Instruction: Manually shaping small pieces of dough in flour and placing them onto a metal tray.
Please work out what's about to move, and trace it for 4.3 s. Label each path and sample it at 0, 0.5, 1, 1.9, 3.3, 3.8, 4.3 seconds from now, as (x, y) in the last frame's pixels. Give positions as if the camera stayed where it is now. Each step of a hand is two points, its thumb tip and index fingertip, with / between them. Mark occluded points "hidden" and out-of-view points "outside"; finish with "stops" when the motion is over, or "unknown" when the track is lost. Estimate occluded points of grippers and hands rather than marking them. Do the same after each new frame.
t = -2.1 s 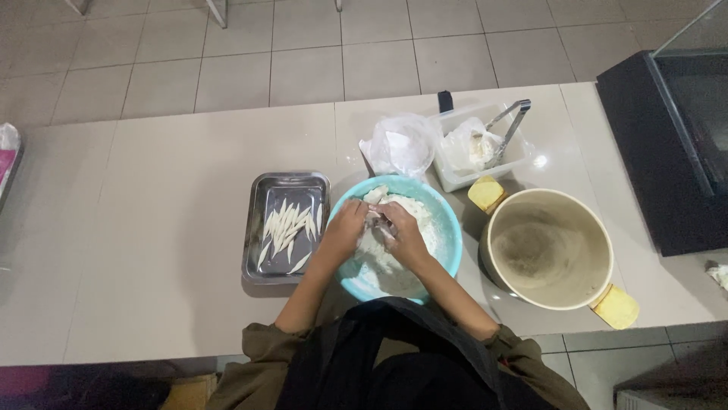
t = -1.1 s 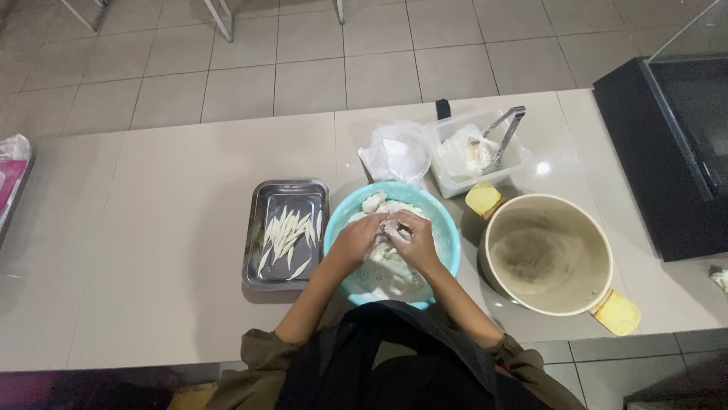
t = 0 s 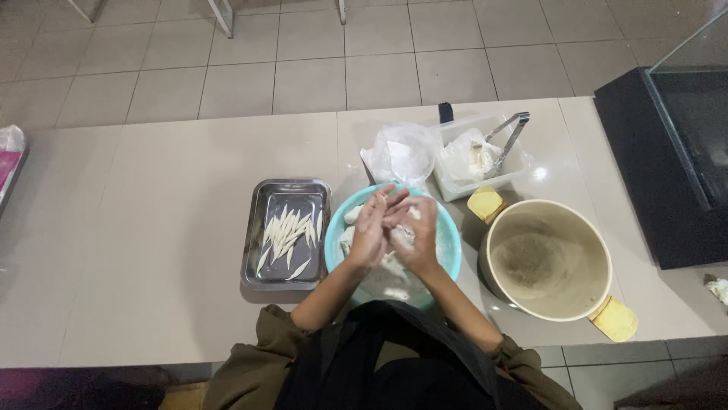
large lump of white dough: (350, 237) (350, 237) (350, 237) (358, 241) (373, 238) stops
left hand: (376, 195)/(394, 185) (378, 208)/(402, 182) (369, 208)/(392, 188) (317, 188)/(316, 188) (359, 238)/(368, 216) (365, 236)/(368, 203) (360, 225)/(371, 203)
right hand: (388, 229)/(389, 220) (416, 201)/(411, 182) (403, 202)/(403, 170) (367, 237)/(367, 219) (380, 237)/(374, 221) (381, 243)/(374, 231) (379, 237)/(376, 221)

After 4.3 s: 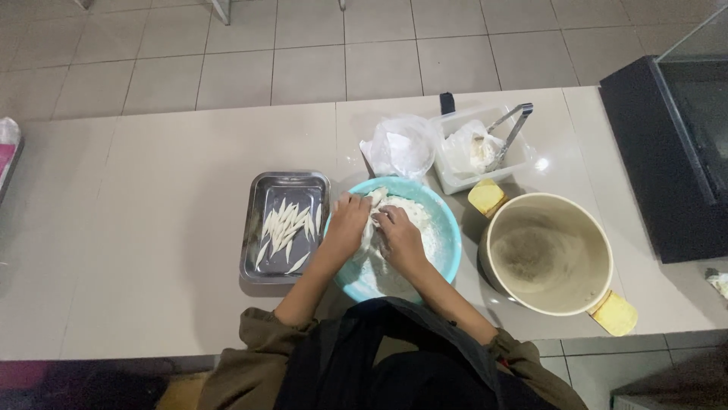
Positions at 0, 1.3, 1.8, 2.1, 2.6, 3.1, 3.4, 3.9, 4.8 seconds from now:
left hand: (358, 220)/(369, 198) (376, 229)/(379, 202) (372, 227)/(381, 207) (372, 213)/(371, 206) (380, 198)/(403, 187) (358, 203)/(382, 173) (347, 193)/(365, 168) (359, 198)/(381, 171) (301, 206)/(289, 194)
right hand: (378, 233)/(375, 217) (386, 230)/(381, 217) (391, 229)/(381, 218) (405, 213)/(398, 203) (408, 219)/(407, 201) (399, 182)/(421, 160) (379, 220)/(391, 182) (379, 220)/(368, 182) (368, 239)/(358, 219)

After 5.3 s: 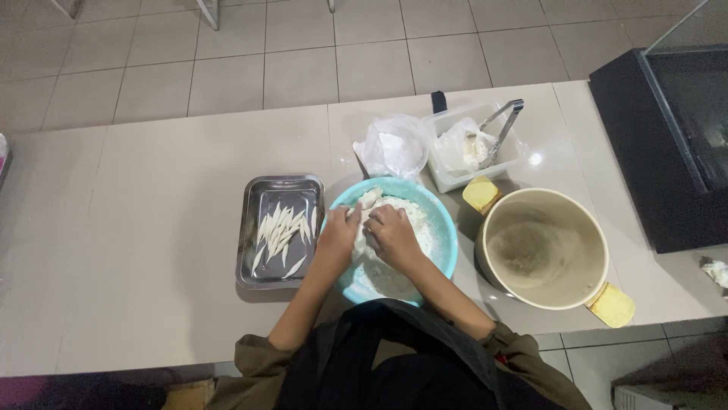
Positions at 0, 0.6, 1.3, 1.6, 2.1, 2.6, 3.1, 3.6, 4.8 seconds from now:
small dough piece: hidden hidden (383, 227) (381, 233) (364, 212) hidden hidden hidden hidden
left hand: (349, 235)/(360, 207) (368, 230)/(367, 212) (382, 242)/(382, 208) (378, 241)/(384, 217) (372, 214)/(367, 211) (370, 194)/(394, 182) (361, 197)/(390, 175) (363, 199)/(389, 179) (298, 186)/(315, 184)
right hand: (369, 236)/(366, 227) (375, 227)/(373, 212) (386, 227)/(384, 224) (383, 236)/(382, 229) (398, 219)/(391, 209) (413, 207)/(412, 187) (406, 182)/(422, 152) (403, 189)/(408, 155) (367, 221)/(367, 201)

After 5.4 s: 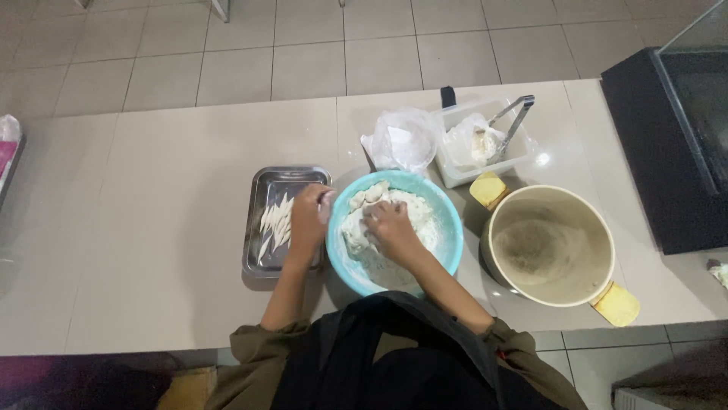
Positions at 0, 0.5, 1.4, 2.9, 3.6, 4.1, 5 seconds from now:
large lump of white dough: (358, 231) (373, 229) (355, 240) stops
left hand: (328, 193)/(328, 189) (364, 217)/(369, 192) (373, 214)/(377, 205) (372, 184)/(392, 175) (349, 191)/(365, 154) (356, 204)/(355, 172) (299, 191)/(277, 185)
right hand: (369, 235)/(364, 222) (388, 218)/(384, 205) (381, 232)/(376, 211) (397, 214)/(396, 204) (381, 200)/(380, 164) (386, 195)/(384, 160) (371, 245)/(354, 226)

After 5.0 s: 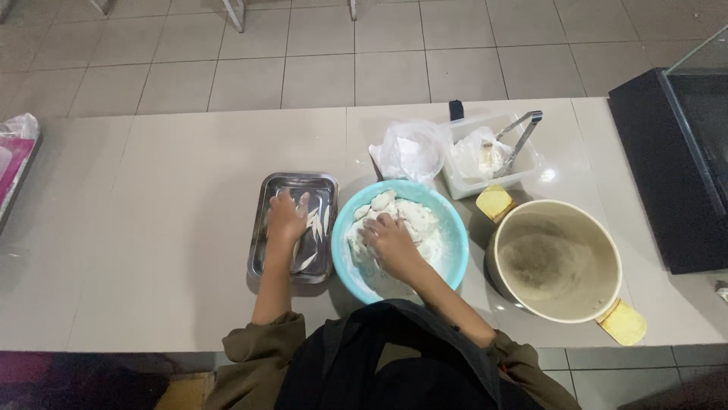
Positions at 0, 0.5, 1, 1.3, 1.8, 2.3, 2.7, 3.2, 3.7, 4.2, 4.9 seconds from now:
large lump of white dough: (362, 239) (370, 236) (376, 237) (381, 232) (383, 246) stops
small dough piece: hidden hidden hidden hidden (384, 222) (379, 225) (376, 222) (375, 217) (370, 217) stops
left hand: (306, 195)/(285, 189) (369, 221)/(370, 202) (364, 226)/(370, 215) (371, 228)/(378, 199) (385, 225)/(388, 215) (372, 219)/(376, 214) (382, 226)/(381, 216) (380, 223)/(376, 213) (374, 223)/(372, 213) (363, 191)/(381, 188) (357, 192)/(386, 190)
right hand: (377, 250)/(361, 231) (379, 239)/(376, 231) (381, 233)/(382, 224) (392, 237)/(384, 207) (390, 228)/(390, 218) (385, 237)/(380, 213) (383, 236)/(384, 216) (385, 234)/(384, 221) (400, 216)/(400, 210) (385, 240)/(380, 220) (402, 172)/(394, 165)

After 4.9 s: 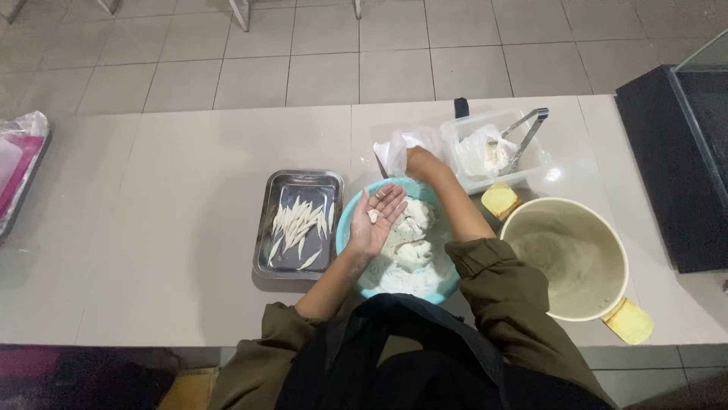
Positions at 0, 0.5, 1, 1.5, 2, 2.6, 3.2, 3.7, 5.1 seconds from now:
left hand: (362, 189)/(391, 186) (370, 185)/(393, 175) (400, 203)/(420, 197) (385, 209)/(405, 188) (376, 201)/(388, 179) (367, 199)/(383, 208) (325, 200)/(314, 189) (426, 157)/(430, 157) (350, 169)/(358, 172)
right hand: (407, 168)/(399, 162) (399, 202)/(390, 193) (416, 211)/(413, 196) (425, 203)/(414, 186) (412, 217)/(407, 200) (422, 212)/(419, 195) (415, 216)/(416, 205) (423, 223)/(424, 212) (419, 229)/(418, 212)

